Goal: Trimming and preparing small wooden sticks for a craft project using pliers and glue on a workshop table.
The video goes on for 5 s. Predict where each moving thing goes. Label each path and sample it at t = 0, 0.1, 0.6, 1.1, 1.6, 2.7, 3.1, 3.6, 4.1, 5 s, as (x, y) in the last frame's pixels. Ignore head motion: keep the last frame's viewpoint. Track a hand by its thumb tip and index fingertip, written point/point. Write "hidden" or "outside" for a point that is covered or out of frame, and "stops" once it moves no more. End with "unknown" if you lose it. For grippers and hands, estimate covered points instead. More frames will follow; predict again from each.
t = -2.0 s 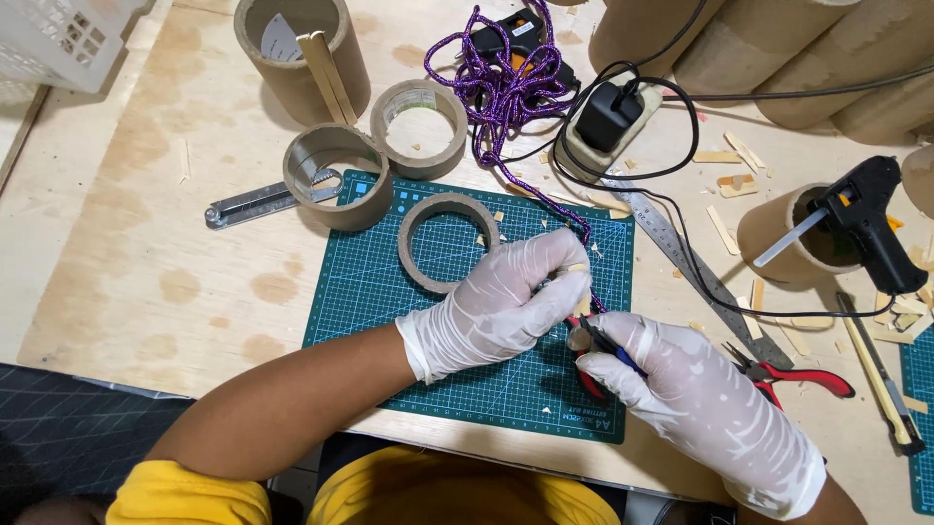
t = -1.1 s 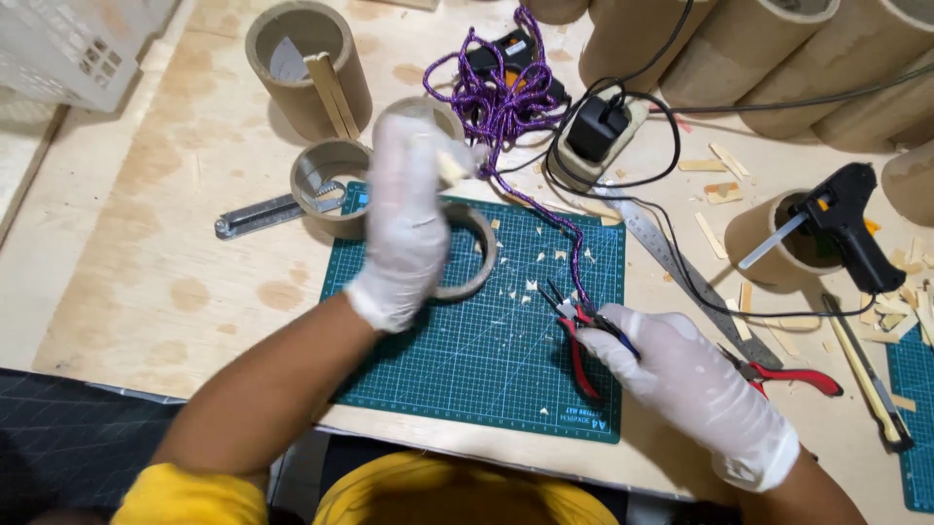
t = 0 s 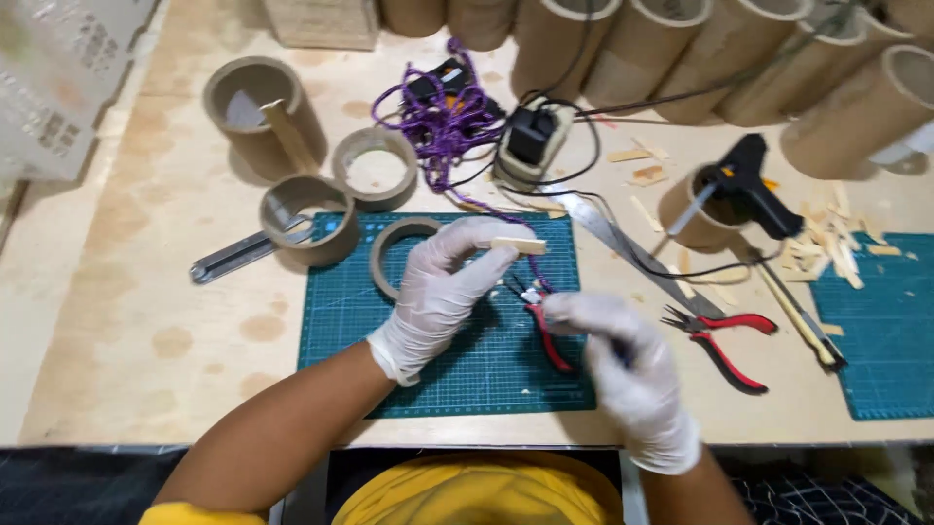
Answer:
small stack of wooden craft sticks: (518, 245) (519, 243) (523, 138) (584, 95) (534, 48) outside (567, 25) (624, 96) (540, 38) (534, 21)
blue-handled cutting pliers: (619, 350) (568, 346) outside (665, 166) (593, 140) (568, 93) (638, 93) (672, 149) (595, 109) (608, 164)
left hand: (514, 250)/(528, 243) (522, 246)/(528, 229) (516, 136)/(531, 138) (576, 76)/(584, 102) (520, 35)/(533, 59) (505, 4)/outside (556, 38)/outside (627, 83)/(624, 38) (505, 17)/(551, 31) outside/(562, 11)
right hand: (586, 336)/(562, 317) (551, 376)/(536, 363) outside (646, 175)/(591, 131) (596, 149)/(554, 130) (568, 151)/(560, 100) (626, 116)/(605, 80) (663, 103)/(649, 111) (635, 110)/(594, 123) (579, 203)/(542, 125)

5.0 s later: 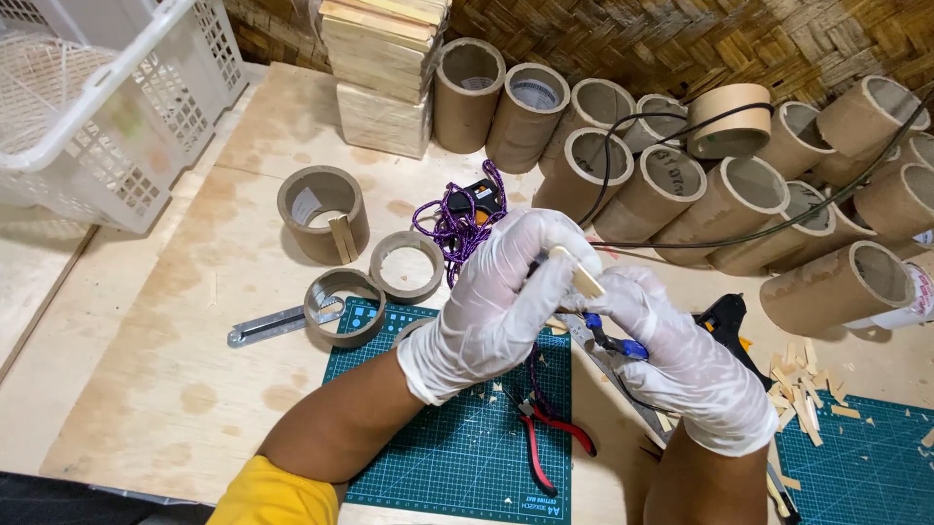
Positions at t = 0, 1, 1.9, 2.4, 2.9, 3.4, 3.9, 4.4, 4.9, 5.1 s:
small stack of wooden craft sticks: (578, 271) (571, 280) (571, 279) (569, 278) (564, 265) (550, 234) (554, 256) (469, 213) (553, 288) (556, 292)
blue-handled cutting pliers: (616, 343) (620, 340) (608, 339) (607, 338) (602, 322) (574, 287) (584, 315) (639, 323) (596, 344) (595, 346)
left hand: (576, 255)/(598, 264) (562, 263)/(572, 274) (563, 264)/(574, 274) (561, 259)/(569, 266) (557, 246)/(565, 255) (540, 213)/(557, 230) (532, 227)/(562, 246) (466, 199)/(487, 227) (552, 256)/(557, 278) (555, 258)/(552, 282)
right hand: (589, 369)/(567, 297) (598, 350)/(581, 314) (591, 356)/(587, 312) (586, 352)/(589, 310) (594, 345)/(587, 308) (558, 292)/(559, 278) (571, 336)/(581, 308) (614, 335)/(609, 272) (579, 361)/(569, 301) (577, 360)/(570, 305)

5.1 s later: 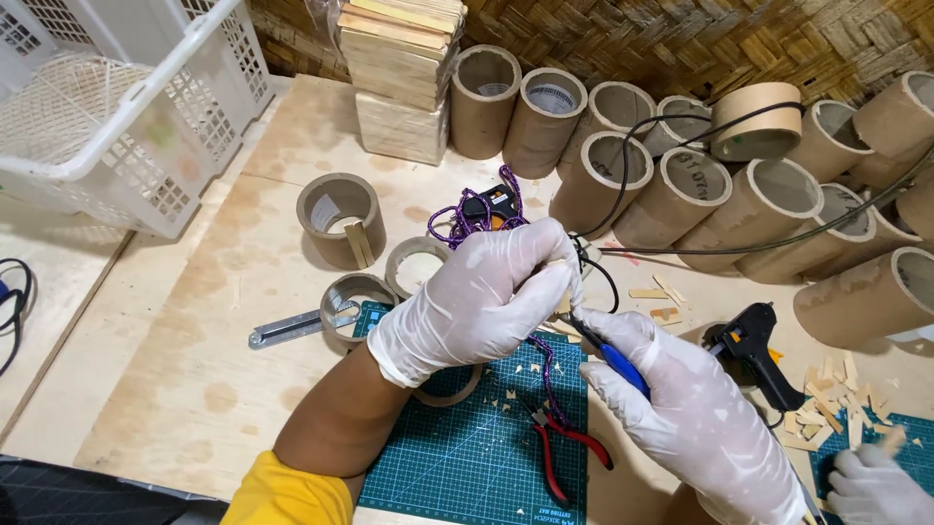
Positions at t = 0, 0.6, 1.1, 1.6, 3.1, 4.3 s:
small stack of wooden craft sticks: (560, 298) (555, 303) hidden hidden (575, 275) (555, 257)
blue-handled cutting pliers: (607, 354) (602, 353) (604, 353) (600, 343) (618, 327) (618, 344)
left hand: (560, 263)/(557, 288) (559, 272)/(557, 294) (560, 270)/(553, 295) (559, 260)/(553, 284) (568, 247)/(571, 273) (552, 231)/(561, 256)
right hand: (588, 368)/(581, 311) (586, 370)/(581, 313) (583, 369)/(581, 312) (575, 355)/(592, 314) (603, 335)/(571, 323) (594, 348)/(581, 297)

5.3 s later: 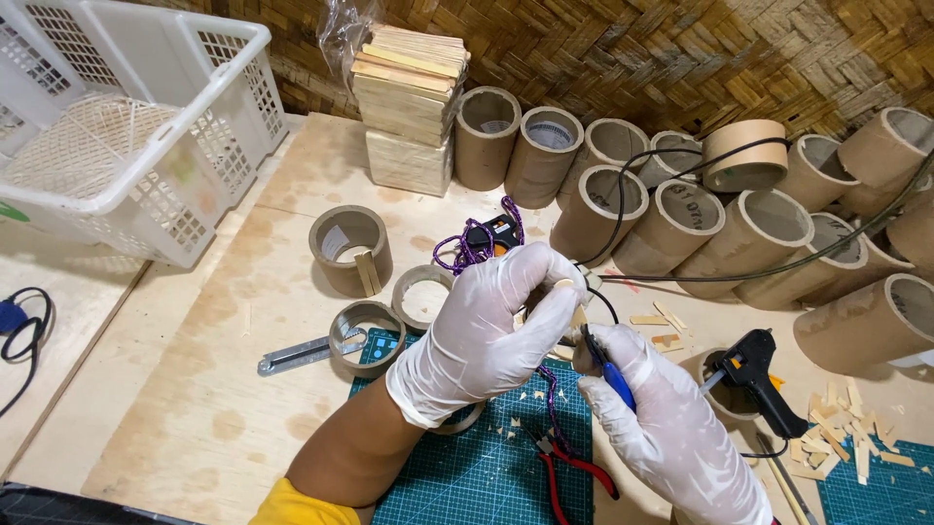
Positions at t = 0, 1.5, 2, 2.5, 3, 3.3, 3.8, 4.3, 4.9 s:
small stack of wooden craft sticks: (572, 305) (567, 287) (562, 265) (564, 286) (567, 311) (569, 328) (573, 334) (570, 334) hidden
blue-handled cutting pliers: (607, 367) (587, 333) (579, 310) (577, 326) (607, 391) (602, 388) (601, 377) stops
left hand: (564, 284)/(576, 298) (556, 263)/(564, 286) (556, 241)/(551, 263) (526, 286)/(520, 253) (543, 285)/(546, 305) (562, 293)/(557, 320) (570, 295)/(565, 324) stops
right hand: (590, 381)/(584, 333) (560, 334)/(566, 315) (563, 305)/(568, 316) (564, 339)/(577, 310) (584, 404)/(577, 350) (581, 399)/(574, 354) (580, 387)/(577, 348) (579, 395)/(576, 349) (587, 388)/(582, 347)

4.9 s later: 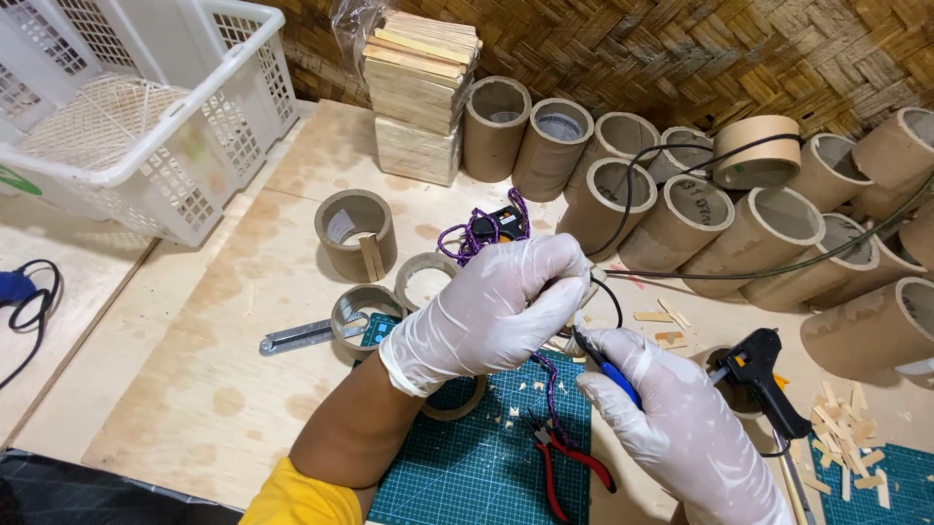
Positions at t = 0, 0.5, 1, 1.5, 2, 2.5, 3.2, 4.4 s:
small stack of wooden craft sticks: hidden hidden hidden hidden hidden hidden (502, 224) (594, 309)
blue-handled cutting pliers: (606, 369) (604, 364) (606, 368) (605, 365) (607, 367) (602, 357) (621, 326) (658, 335)
left hand: (576, 275)/(565, 301) (581, 276)/(565, 302) (579, 278)/(559, 303) (578, 276)/(562, 302) (581, 276)/(561, 302) (582, 274)/(568, 297) (492, 195)/(505, 226) (599, 280)/(596, 307)
right hand: (585, 375)/(582, 335) (579, 372)/(580, 331) (585, 376)/(581, 335) (582, 375)/(581, 332) (585, 376)/(582, 338) (571, 364)/(592, 340) (584, 325)/(593, 298) (606, 333)/(611, 317)

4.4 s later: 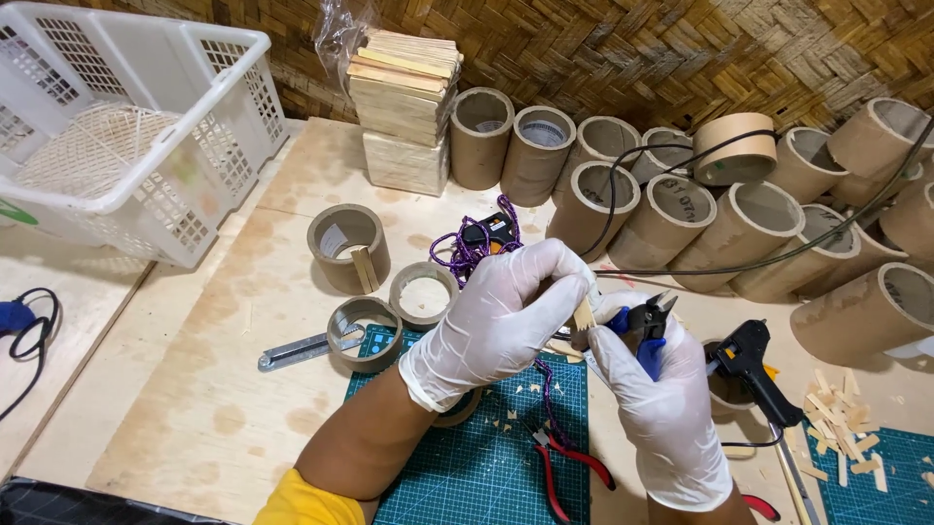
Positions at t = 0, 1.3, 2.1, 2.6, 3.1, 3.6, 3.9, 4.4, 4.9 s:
small stack of wooden craft sticks: (581, 308) (590, 308) (577, 301) (565, 294) (567, 296) (568, 293) (567, 291) (512, 266) (555, 301)
blue-handled cutting pliers: (645, 330) (660, 330) (641, 343) (599, 354) (598, 351) (600, 349) (599, 342) (595, 356) (590, 359)
left hand: (582, 279)/(580, 306) (592, 278)/(594, 302) (577, 267)/(589, 294) (560, 262)/(574, 286) (564, 261)/(575, 283) (560, 260)/(570, 283) (551, 258)/(567, 276) (512, 228)/(511, 260) (554, 261)/(540, 291)
right hand: (594, 331)/(599, 315) (600, 327)/(599, 315) (589, 347)/(589, 336) (566, 359)/(563, 319) (566, 357)/(564, 316) (568, 355)/(571, 317) (569, 340)/(575, 318) (567, 365)/(570, 337) (563, 365)/(569, 341)

